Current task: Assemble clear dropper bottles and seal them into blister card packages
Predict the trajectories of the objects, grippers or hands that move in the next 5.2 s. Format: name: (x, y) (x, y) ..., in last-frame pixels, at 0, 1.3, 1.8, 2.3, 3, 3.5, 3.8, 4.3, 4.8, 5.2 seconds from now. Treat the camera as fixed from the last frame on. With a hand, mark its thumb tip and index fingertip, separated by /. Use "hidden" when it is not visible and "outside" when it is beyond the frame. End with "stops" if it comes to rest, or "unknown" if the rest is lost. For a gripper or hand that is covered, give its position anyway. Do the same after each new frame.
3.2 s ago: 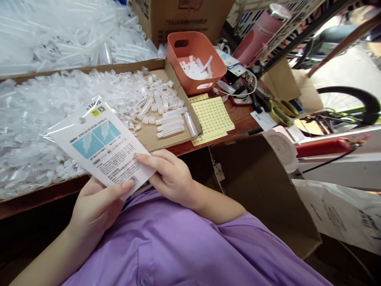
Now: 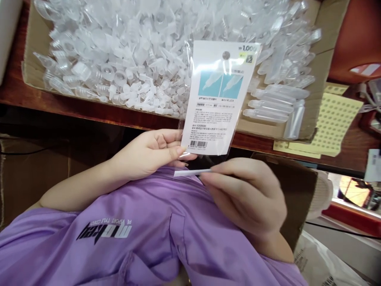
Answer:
printed card in clear plastic sleeve: (217, 99) (210, 93) (214, 115) (226, 107) (220, 101) (220, 102) (221, 101) (223, 101) (227, 99) (226, 101)
white adhesive liner strip: (193, 172) (368, 144) hidden hidden hidden hidden hidden hidden hidden hidden
left hand: (196, 147)/(205, 139) (192, 140)/(195, 128) (199, 149)/(203, 141) (203, 144)/(212, 139) (204, 149)/(212, 148) (198, 150)/(211, 149) (192, 151)/(209, 147) (211, 158)/(219, 153) (206, 158)/(216, 152) (209, 160)/(216, 155)
right hand: (205, 176)/(201, 172) outside outside (261, 156)/(260, 162) (193, 146)/(196, 148) (194, 136)/(196, 141) (193, 136)/(196, 141) (192, 138)/(195, 143) (195, 139)/(196, 141) (198, 143)/(200, 146)

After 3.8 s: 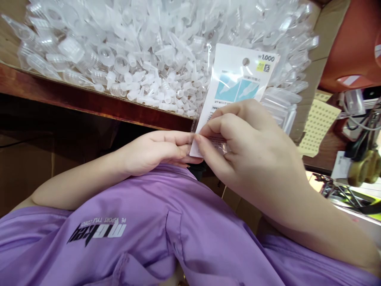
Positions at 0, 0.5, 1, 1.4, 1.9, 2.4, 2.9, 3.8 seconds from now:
printed card in clear plastic sleeve: (235, 99) (236, 100) (241, 98) (239, 99) (238, 102) (239, 103) (229, 110) (225, 118)
left hand: (198, 151)/(217, 148) (220, 160)/(226, 154) (213, 158)/(223, 153) (217, 161)/(223, 156) (214, 158)/(222, 159) (209, 163)/(219, 153) (219, 136)/(227, 133) (222, 149)/(221, 138)
right hand: (200, 135)/(202, 140) (199, 138)/(200, 142) (201, 138)/(201, 140) (204, 142)/(205, 145) (201, 145)/(199, 143) (200, 146)/(198, 145) (199, 152)/(202, 146) (198, 174)/(197, 183)

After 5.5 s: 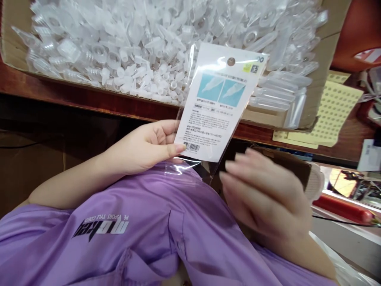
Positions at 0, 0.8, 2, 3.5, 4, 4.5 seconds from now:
printed card in clear plastic sleeve: (218, 106) (215, 98) (210, 93) (215, 91) (217, 94) (209, 97)
left hand: (198, 153)/(209, 131) (190, 146)/(201, 138) (187, 146)/(206, 154) (193, 140)/(203, 151) (187, 134)/(197, 133) (196, 149)/(201, 138)
right hand: (205, 195)/(197, 171) (192, 155)/(188, 136) (184, 137)/(184, 139) (186, 128)/(182, 129) (210, 165)/(225, 149) (218, 153)/(220, 153)

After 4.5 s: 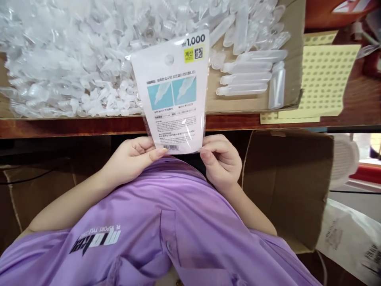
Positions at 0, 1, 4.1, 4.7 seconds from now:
printed card in clear plastic sleeve: (174, 102) (171, 110) hidden hidden
clear dropper bottle: (241, 90) (241, 90) (272, 67) (201, 108)
left hand: (172, 154)/(178, 142) (158, 143)/(161, 155) outside (161, 127)/(140, 29)
right hand: (200, 152)/(199, 152) (205, 142)/(196, 143) (274, 45)/(255, 40) (211, 82)/(210, 56)

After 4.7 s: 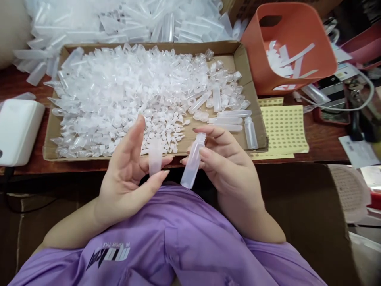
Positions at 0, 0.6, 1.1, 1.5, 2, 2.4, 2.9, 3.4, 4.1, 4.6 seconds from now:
clear dropper bottle: (193, 161) (158, 195) (155, 185) (159, 190) (173, 194) (175, 198) (175, 202) (168, 191) (168, 195) (173, 201)
clear dropper bottle: (155, 156) (151, 190) (148, 183) (151, 187) (164, 191) (165, 194) (166, 198) (159, 185) (163, 186) (166, 196)
small white dropper tip: hidden hidden hidden (174, 164) (182, 181) (182, 190) (183, 194) (177, 171) (181, 178) (185, 189)
small white dropper tip: hidden hidden hidden hidden hidden hidden hidden hidden (175, 168) (175, 184)
left hand: (168, 173)/(159, 130) (165, 199)/(168, 190) (160, 182)/(166, 182) (165, 187)/(172, 187) (178, 202)/(180, 205) (181, 205)/(173, 213) (181, 210)/(170, 219) (177, 192)/(182, 190) (180, 196)/(181, 202) (185, 204)/(172, 215)
right hand: (197, 149)/(196, 132) (165, 182)/(157, 169) (180, 142)/(180, 142) (177, 163)/(170, 162) (184, 182)/(184, 184) (184, 180)/(187, 190) (184, 192)/(188, 195) (184, 141)/(183, 139) (177, 164)/(175, 166) (182, 181)/(182, 191)

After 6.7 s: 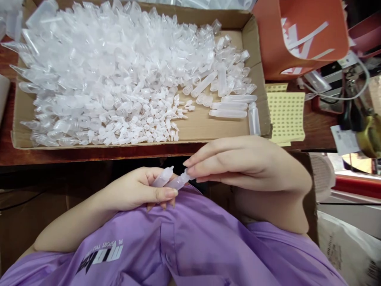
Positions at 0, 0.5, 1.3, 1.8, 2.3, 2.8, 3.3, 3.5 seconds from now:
clear dropper bottle: (177, 183) (178, 180) (175, 181) (173, 180) (173, 175) (176, 181) (180, 189) (181, 193)
clear dropper bottle: (162, 179) (163, 179) (161, 182) (157, 180) (160, 173) (165, 176) (170, 183) (171, 187)
small white dropper tip: (171, 168) (176, 174) (170, 180) (166, 177) (165, 160) (175, 162) hidden hidden
clear pointed cap: (190, 172) (192, 172) (186, 176) (185, 170) (182, 166) (188, 169) (193, 182) (193, 188)
clear pointed cap: hidden hidden hidden hidden (208, 100) (191, 142) (180, 172) (182, 176)
left hand: (183, 194)/(176, 198) (183, 195)/(183, 192) (179, 195)/(183, 189) (181, 193)/(179, 189) (181, 183)/(179, 186) (187, 187)/(178, 193) (192, 197)/(177, 204) (193, 200)/(177, 208)
right hand: (204, 175)/(190, 178) (193, 192)/(185, 169) (180, 182)/(189, 179) (184, 155)/(181, 158) (200, 104)/(204, 98) (195, 141)/(186, 134) (187, 175)/(177, 175) (176, 179)/(184, 177)

